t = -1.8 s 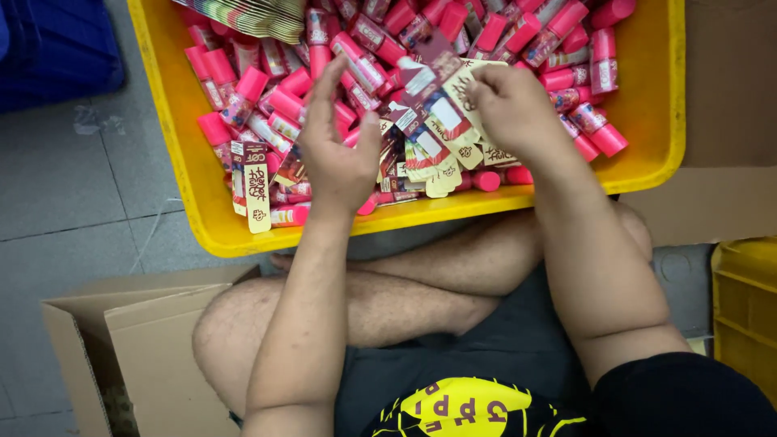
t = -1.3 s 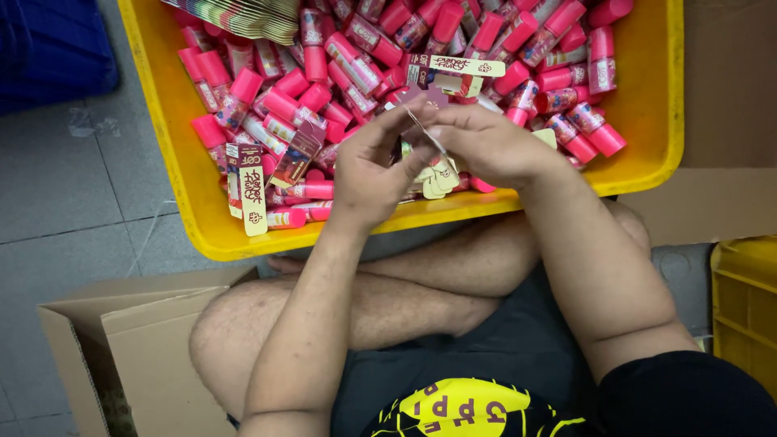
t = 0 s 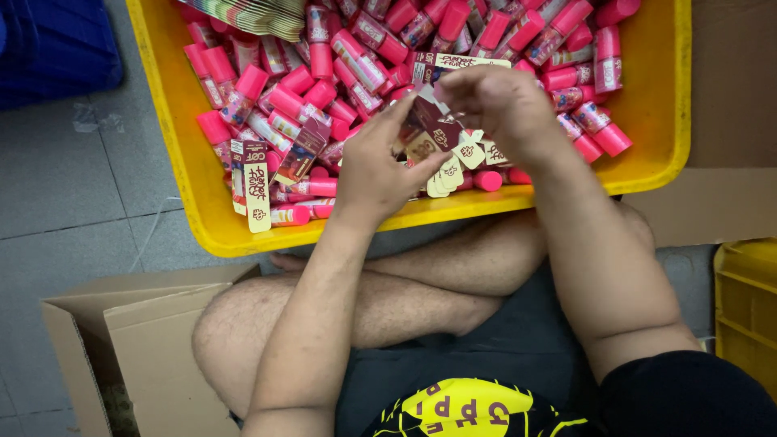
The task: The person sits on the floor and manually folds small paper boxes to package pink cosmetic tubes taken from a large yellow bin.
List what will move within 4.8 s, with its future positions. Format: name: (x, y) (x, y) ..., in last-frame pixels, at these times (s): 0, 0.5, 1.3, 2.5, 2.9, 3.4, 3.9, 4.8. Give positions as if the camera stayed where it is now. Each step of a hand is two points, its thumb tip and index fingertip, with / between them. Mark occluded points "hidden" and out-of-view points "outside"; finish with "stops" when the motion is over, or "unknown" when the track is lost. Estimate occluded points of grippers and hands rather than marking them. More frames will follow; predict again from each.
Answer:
maroon and cream paper box: (427, 127) (433, 128) (425, 111) (429, 117) (424, 112) (438, 122) (375, 129) (341, 147)
maroon and cream paper box: hidden hidden hidden hidden hidden hidden (428, 120) (403, 120)
left hand: (446, 154)/(416, 89) (426, 148)/(427, 116) (429, 144)/(409, 92) (424, 142)/(427, 122) (426, 140)/(434, 111) (430, 150)/(427, 103) (350, 121)/(340, 83) (420, 134)/(416, 113)
right hand: (489, 82)/(451, 82) (460, 101)/(455, 108) (444, 135)/(443, 119) (450, 137)/(457, 95) (448, 136)/(452, 95) (487, 140)/(448, 81) (445, 150)/(463, 104) (456, 142)/(436, 85)

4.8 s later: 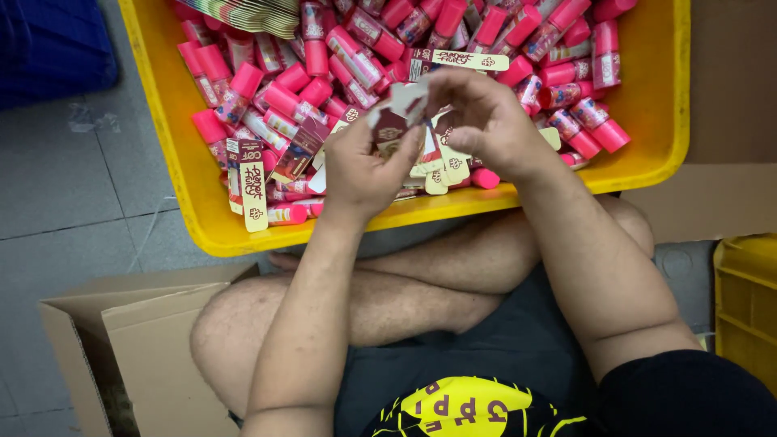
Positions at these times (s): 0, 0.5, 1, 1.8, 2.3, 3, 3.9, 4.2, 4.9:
maroon and cream paper box: (398, 119) (420, 116) (426, 118) (427, 115) (443, 126) (383, 136) (357, 127) stops
left hand: (415, 133)/(411, 112) (420, 152)/(408, 92) (429, 144)/(431, 131) (422, 149)/(441, 116) (435, 161)/(445, 124) (357, 117)/(341, 71) (440, 162)/(411, 92) (441, 158)/(420, 102) (427, 150)/(434, 123)
right hand: (452, 141)/(431, 83) (436, 142)/(440, 127) (448, 126)/(457, 109) (449, 141)/(448, 100) (473, 147)/(453, 95) (444, 147)/(463, 95) (465, 136)/(437, 76) (444, 142)/(442, 79) (467, 119)/(454, 88)

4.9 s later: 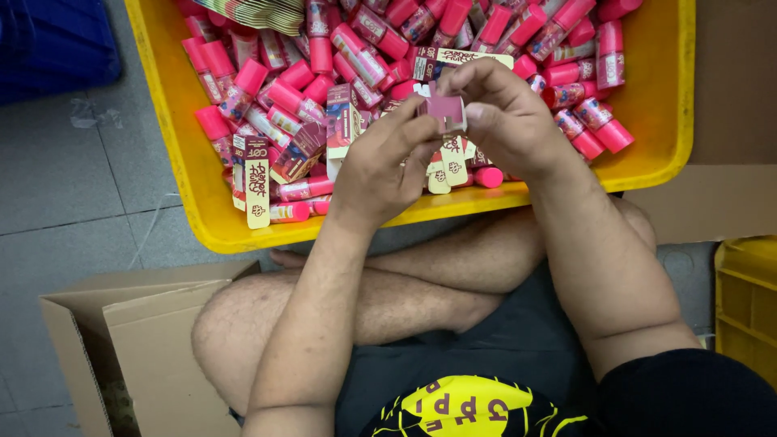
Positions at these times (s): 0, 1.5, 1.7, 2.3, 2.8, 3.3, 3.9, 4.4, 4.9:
maroon and cream paper box: (442, 118) (452, 129) (380, 80) (360, 120) hidden hidden hidden hidden hidden
maroon and cream paper box: hidden hidden (429, 134) (442, 112) (428, 143) (417, 128) (429, 133) (422, 121) (436, 115)
left hand: (430, 148)/(438, 120) (435, 155)/(439, 106) (387, 102)/(354, 55) (371, 108)/(353, 62) (459, 203)/(438, 114) (449, 153)/(418, 92) (440, 157)/(427, 90) (441, 150)/(411, 85) (424, 147)/(435, 114)
right hand: (471, 116)/(459, 84) (492, 140)/(450, 81) (444, 118)/(450, 73) (461, 118)/(453, 105) (446, 134)/(426, 138) (450, 161)/(432, 92) (454, 110)/(446, 114) (440, 138)/(444, 97) (464, 133)/(447, 121)

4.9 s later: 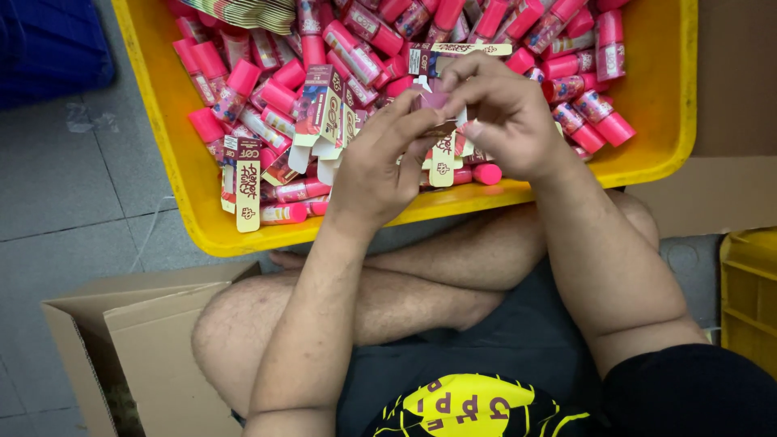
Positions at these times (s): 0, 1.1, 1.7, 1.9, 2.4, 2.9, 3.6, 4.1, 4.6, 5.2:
maroon and cream paper box: (435, 112) (433, 119) (431, 116) (443, 124) (448, 127) (421, 129) (386, 130) (385, 126) (385, 126) hidden
maroon and cream paper box: hidden hidden hidden hidden hidden hidden (431, 130) (427, 137) (466, 123) (433, 136)
left hand: (424, 145)/(434, 111) (419, 143)/(438, 105) (422, 142)/(439, 115) (428, 152)/(439, 113) (435, 154)/(443, 102) (420, 145)/(416, 108) (412, 105)/(383, 74) (351, 106)/(350, 73) (376, 109)/(364, 69) (457, 174)/(435, 94)
right hand: (464, 131)/(447, 118) (453, 133)/(459, 99) (451, 135)/(448, 99) (469, 137)/(449, 92) (474, 139)/(449, 84) (437, 143)/(426, 92) (443, 149)/(457, 88) (437, 133)/(432, 115) (478, 101)/(492, 45) (443, 118)/(445, 83)

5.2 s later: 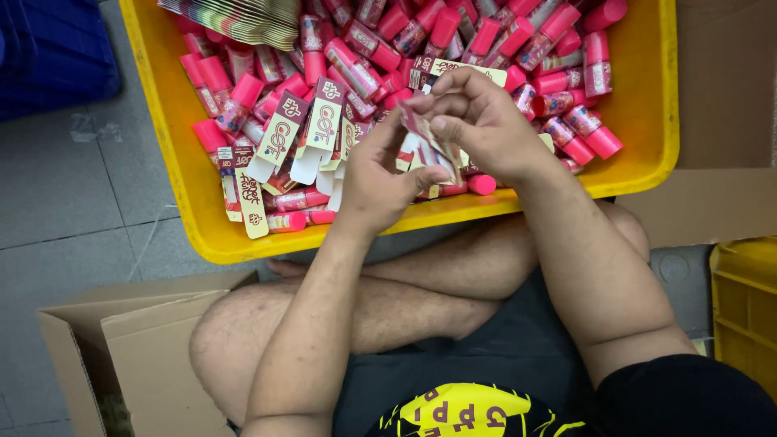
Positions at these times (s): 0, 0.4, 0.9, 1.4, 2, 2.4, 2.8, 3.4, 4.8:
maroon and cream paper box: (427, 143) (403, 114) (421, 124) (423, 133) (424, 131) (413, 128) (414, 115) (434, 144) (384, 129)
left hand: (450, 179)/(428, 104) (420, 148)/(400, 97) (435, 153)/(410, 100) (432, 158)/(423, 130) (439, 155)/(428, 136) (422, 152)/(413, 134) (429, 149)/(430, 122) (438, 161)/(430, 127) (379, 123)/(369, 84)
right hand: (437, 127)/(438, 94) (421, 156)/(421, 96) (438, 143)/(431, 122) (442, 146)/(432, 134) (447, 133)/(444, 123) (434, 152)/(431, 133) (433, 138)/(443, 109) (468, 155)/(449, 109) (472, 105)/(490, 45)

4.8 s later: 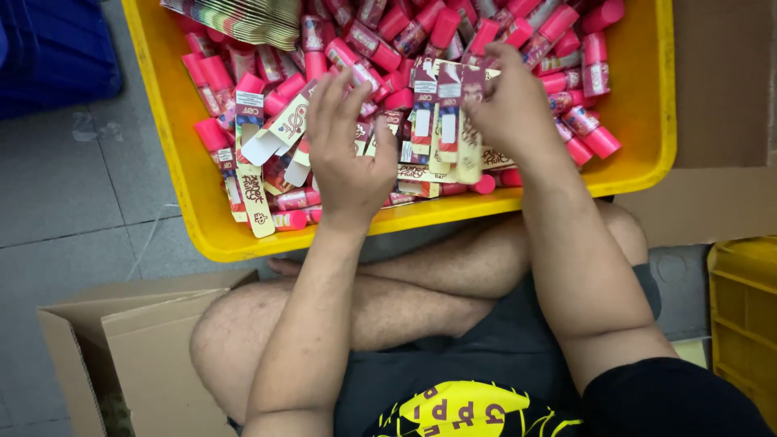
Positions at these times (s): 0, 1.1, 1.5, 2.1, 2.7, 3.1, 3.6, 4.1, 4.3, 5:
maroon and cream paper box: (460, 119) (402, 123) (418, 141) (438, 164) (441, 160) (442, 154) (446, 151) (447, 169) (450, 170) (431, 126)
left hand: (380, 123)/(371, 84) (424, 153)/(404, 92) (432, 166)/(411, 87) (433, 187)/(439, 123) (444, 186)/(439, 127) (441, 180)/(437, 123) (446, 179)/(428, 119) (444, 194)/(441, 136) (447, 190)/(443, 137) (420, 161)/(422, 105)
right hand: (472, 106)/(490, 47) (431, 174)/(423, 104) (473, 130)/(435, 105) (460, 148)/(445, 142) (456, 149)/(445, 125) (462, 142)/(444, 111) (474, 143)/(455, 109) (463, 161)/(437, 130) (470, 159)/(445, 131) (445, 149)/(443, 96)

